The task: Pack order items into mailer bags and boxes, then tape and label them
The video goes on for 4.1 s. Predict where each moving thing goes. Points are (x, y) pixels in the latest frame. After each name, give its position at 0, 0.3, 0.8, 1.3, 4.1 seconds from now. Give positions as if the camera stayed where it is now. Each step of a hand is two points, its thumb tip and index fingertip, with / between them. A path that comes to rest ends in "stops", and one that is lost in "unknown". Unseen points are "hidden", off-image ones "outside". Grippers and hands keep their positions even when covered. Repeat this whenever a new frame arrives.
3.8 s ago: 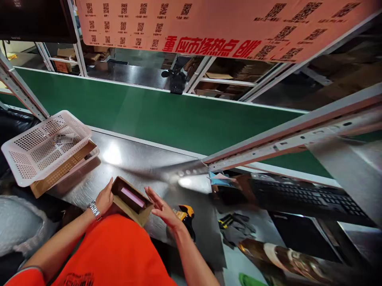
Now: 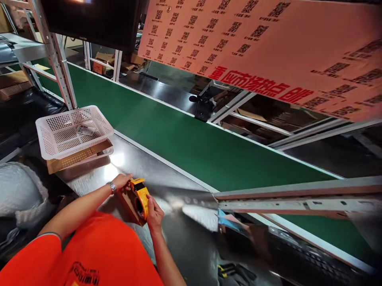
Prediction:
yellow and black tape dispenser: (140, 199) (136, 198) (138, 199) (138, 198) (184, 224)
right hand: (150, 198)/(144, 195) (144, 200)/(140, 198) (149, 200)/(144, 197) (137, 208)/(139, 195) (140, 211)/(145, 209)

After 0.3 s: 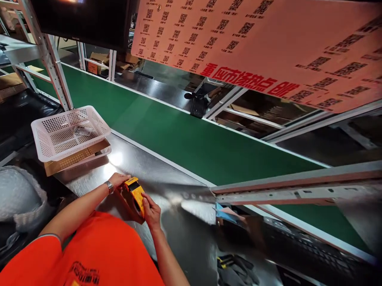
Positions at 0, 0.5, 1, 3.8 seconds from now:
yellow and black tape dispenser: (135, 196) (137, 198) (137, 196) (183, 219)
left hand: (133, 176)/(127, 183) (137, 175)/(132, 186) (125, 174)/(123, 179) unknown
right hand: (143, 198)/(140, 196) (148, 197)/(143, 195) (136, 206)/(138, 193) (139, 209)/(144, 207)

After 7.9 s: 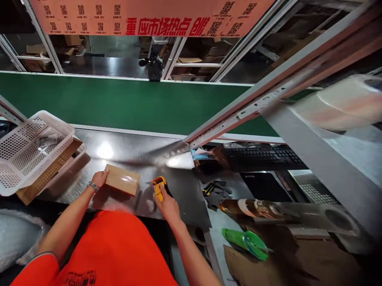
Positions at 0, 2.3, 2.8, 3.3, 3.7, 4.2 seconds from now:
yellow and black tape dispenser: (160, 191) (171, 189) stops
white shipping label: (47, 145) hidden (118, 185) (137, 211) (142, 230) (152, 244)
right hand: (156, 197)/(159, 187) (130, 188)/(130, 181) (131, 192)/(123, 193) (144, 229)/(136, 226) (159, 271)/(149, 255) outside/(158, 268)

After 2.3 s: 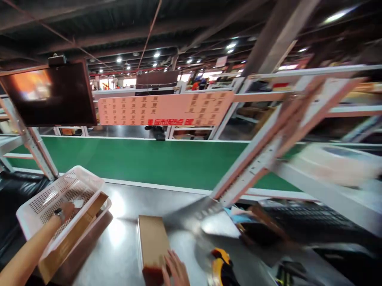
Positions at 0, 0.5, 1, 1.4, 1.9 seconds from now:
white shipping label: hidden (156, 255) outside outside outside
right hand: (165, 268)/(161, 256) (176, 265)/(164, 269) outside outside outside

